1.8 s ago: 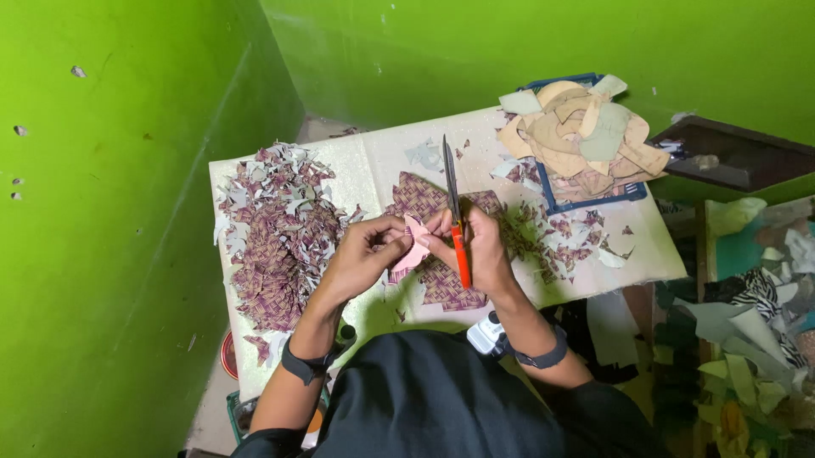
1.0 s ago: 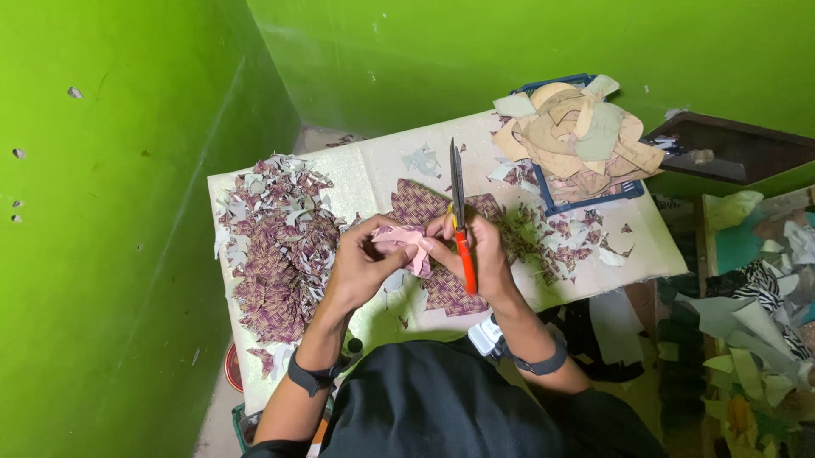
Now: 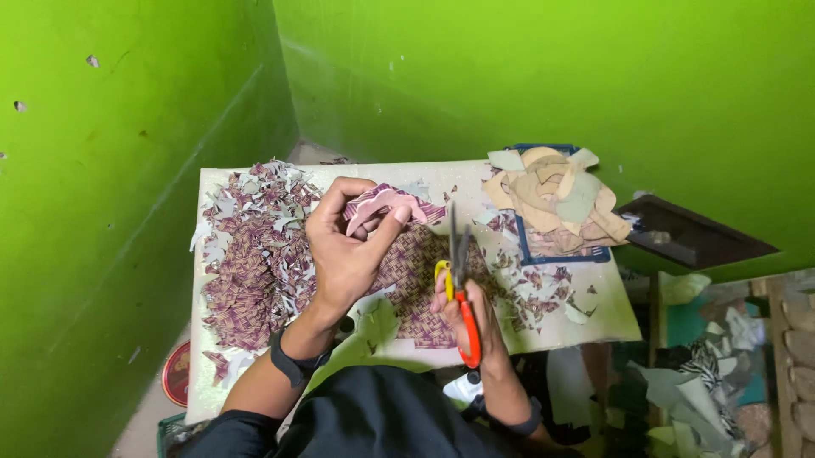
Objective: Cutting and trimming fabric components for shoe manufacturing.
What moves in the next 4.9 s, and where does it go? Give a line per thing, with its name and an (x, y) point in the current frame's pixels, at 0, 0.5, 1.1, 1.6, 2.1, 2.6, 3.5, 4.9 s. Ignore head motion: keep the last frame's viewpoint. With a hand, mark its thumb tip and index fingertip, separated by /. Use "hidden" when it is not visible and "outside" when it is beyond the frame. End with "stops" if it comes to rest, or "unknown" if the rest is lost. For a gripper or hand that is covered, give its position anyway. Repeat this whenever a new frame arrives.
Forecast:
scissors with orange and yellow handles: (457, 285) (448, 289) (446, 282) (444, 285) (447, 283) (506, 252) (446, 284) (479, 277)
pink pattern template: (388, 204) (409, 216) (403, 214) (401, 219) (402, 219) (421, 251) (409, 237) (423, 268)
small purple patterned fabric piece: (390, 196) (409, 208) (397, 204) (396, 209) (395, 209) (414, 242) (415, 232) (419, 262)
left hand: (400, 210)/(384, 195) (422, 226)/(407, 211) (415, 223)/(401, 206) (417, 228)/(406, 211) (416, 231)/(408, 213) (420, 270)/(420, 250) (412, 243)/(407, 241) (417, 282)/(413, 275)
right hand: (454, 311)/(437, 291) (443, 320)/(426, 296) (443, 308)/(431, 310) (449, 317)/(427, 297) (446, 315)/(435, 314) (459, 271)/(469, 260) (445, 319)/(431, 294) (433, 285)/(451, 281)

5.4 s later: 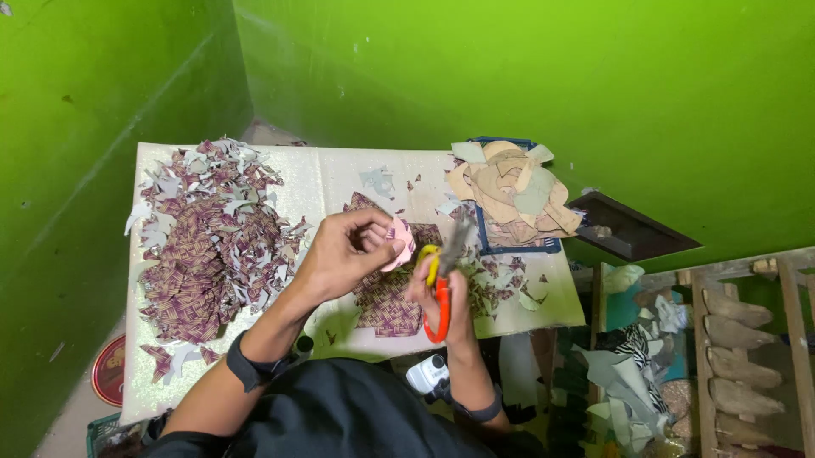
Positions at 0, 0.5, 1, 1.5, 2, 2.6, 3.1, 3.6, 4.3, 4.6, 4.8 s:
scissors with orange and yellow handles: (444, 272) (413, 286) (416, 282) (422, 286) (420, 285) (421, 290) (422, 289) (464, 258) stops
pink pattern template: (401, 243) (397, 240) (396, 236) (396, 251) (397, 253) (401, 256) (401, 259) (402, 250) (396, 262) stops
small purple patterned fabric piece: (401, 235) (392, 232) (391, 228) (391, 244) (392, 244) (396, 249) (396, 253) (395, 245) (397, 269) (400, 276) (401, 275)
left hand: (400, 246)/(399, 238) (398, 242)/(395, 233) (396, 237)/(395, 225) (395, 259)/(393, 253) (396, 260)/(393, 255) (399, 265)/(396, 258) (400, 269)/(393, 262) (397, 251)/(390, 242) (380, 273)/(405, 254) (374, 285)/(410, 263) (372, 289)/(404, 262)
right hand: (418, 285)/(422, 276) (415, 321)/(395, 295) (420, 319)/(405, 311) (429, 321)/(410, 300) (426, 321)/(409, 308) (430, 330)/(406, 307) (425, 323)/(417, 319) (415, 264)/(436, 263) stops

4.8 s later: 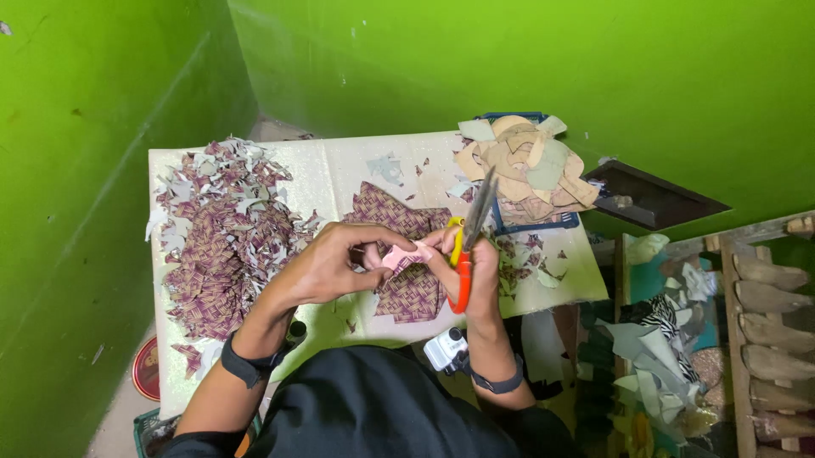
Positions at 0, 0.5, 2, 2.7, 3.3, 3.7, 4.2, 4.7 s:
scissors with orange and yellow handles: (469, 243) (476, 242) (432, 266) (439, 268) (511, 248) (497, 239) (491, 241) (483, 305)
pink pattern template: (402, 256) (402, 253) (423, 186) (404, 185) (408, 239) (404, 249) (398, 253) (381, 229)
small purple patterned fabric piece: (406, 262) (408, 258) (438, 185) (416, 186) (415, 245) (410, 255) (408, 258) (391, 240)
left hand: (377, 278)/(408, 249) (382, 283)/(419, 236) (414, 230)/(438, 166) (396, 227)/(417, 161) (374, 275)/(432, 229) (367, 281)/(426, 237) (371, 284)/(437, 247) (331, 266)/(418, 229)
right hand: (427, 253)/(445, 250) (433, 254)/(451, 252) (433, 299)/(415, 284) (445, 299)/(414, 277) (457, 263)/(473, 253) (444, 252)/(464, 243) (438, 255)/(459, 250) (497, 349)/(478, 314)

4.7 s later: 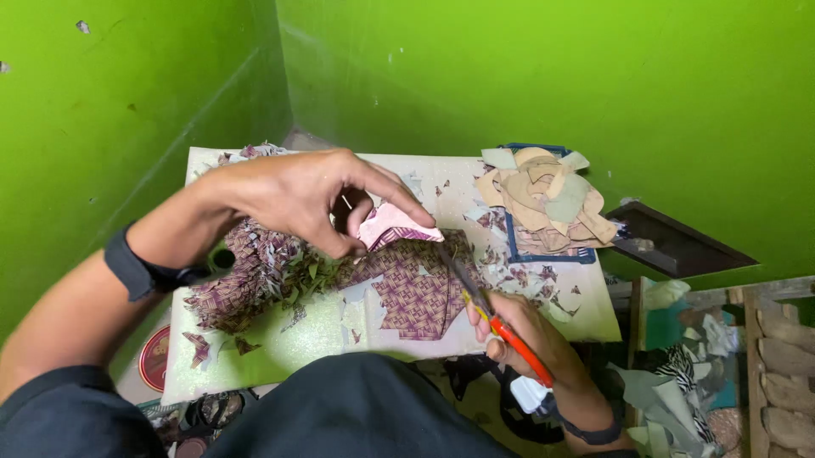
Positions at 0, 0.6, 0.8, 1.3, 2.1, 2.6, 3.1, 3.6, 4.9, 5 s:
scissors with orange and yellow handles: (485, 309) (471, 296) (473, 296) (476, 295) (480, 298) (478, 276) (459, 244) (440, 298) stops
pink pattern template: (392, 223) (406, 237) (404, 239) (406, 239) (425, 252) (390, 196) (410, 238) (377, 213) (374, 230) (375, 234)
small purple patterned fabric piece: (401, 234) (417, 251) (416, 253) (412, 252) (428, 264) (402, 200) (418, 244) (393, 213) (387, 222) (389, 226)
left hand: (342, 254)/(427, 226) (359, 271)/(445, 245) (357, 273)/(441, 248) (358, 263)/(439, 252) (379, 275)/(460, 269) (388, 226)/(410, 174) (407, 250)/(407, 211) (381, 218)/(377, 206) (382, 239)/(376, 223) (383, 244)/(376, 226)
right hand: (496, 349)/(480, 320) (490, 340)/(475, 320) (491, 335)/(477, 320) (483, 329)/(491, 322) (470, 314)/(492, 321) (486, 307)/(454, 294) (416, 256)/(434, 254) (427, 316)/(436, 297) (422, 327)/(453, 306) (421, 325)/(452, 304)

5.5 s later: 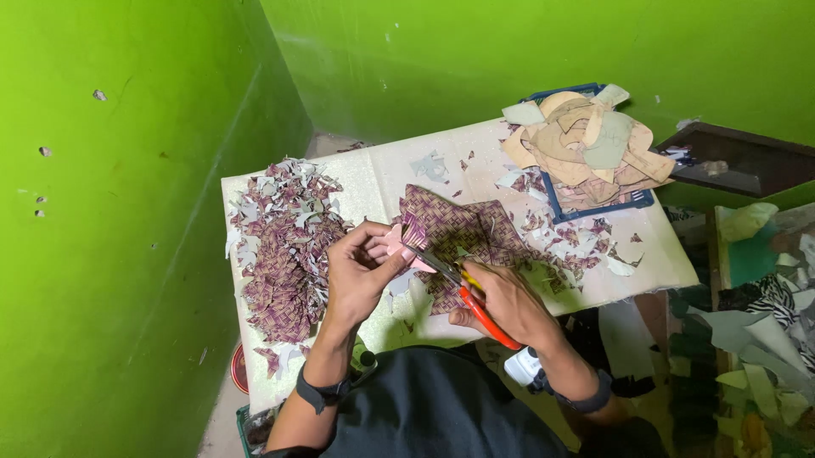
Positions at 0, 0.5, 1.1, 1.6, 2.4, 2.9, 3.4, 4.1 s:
scissors with orange and yellow handles: (461, 284) (460, 283) (453, 282) (489, 258) (533, 274) (532, 273) (533, 259) (533, 259)
pink pattern template: (400, 244) (398, 240) (406, 243) (435, 248) (462, 244) (481, 258) (431, 291) (273, 315)
small purple patterned fabric piece: (413, 234) (410, 230) (410, 230) (426, 237) (466, 239) (483, 253) (433, 281) (282, 301)
left hand: (407, 254)/(401, 236) (407, 248)/(399, 234) (414, 244)/(405, 234) (440, 246)/(429, 242) (475, 246)/(463, 242) (492, 259)/(483, 253) (441, 288)/(434, 286) (272, 312)/(264, 311)
right hand: (444, 323)/(474, 289) (444, 320)/(480, 297) (440, 299)/(459, 295) (479, 270)/(502, 260) (547, 280)/(551, 270) (537, 274)/(545, 275) (467, 281)/(437, 272) (299, 299)/(294, 284)

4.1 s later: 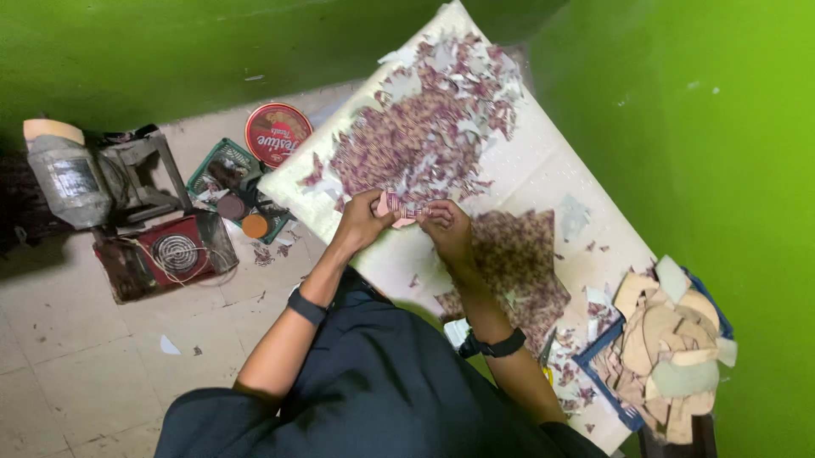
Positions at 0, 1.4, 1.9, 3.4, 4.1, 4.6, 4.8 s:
pink pattern template: (393, 211) (495, 300) (550, 374) hidden hidden hidden hidden
large purple patterned fabric sheet: (507, 274) (507, 274) (507, 274) (648, 344) (664, 382) (645, 368) (655, 379)
left hand: (399, 213)/(395, 204) (491, 288)/(488, 281) (525, 288)/(517, 255) (672, 351)/(661, 356) (686, 385)/(687, 393) (643, 416)/(655, 390) (650, 428)/(670, 407)
right hand: (419, 221)/(428, 205) (506, 305)/(510, 300) (561, 376)/(567, 368) (634, 366)/(667, 351) (718, 410)/(710, 400) (703, 427)/(728, 406) (697, 428)/(736, 424)

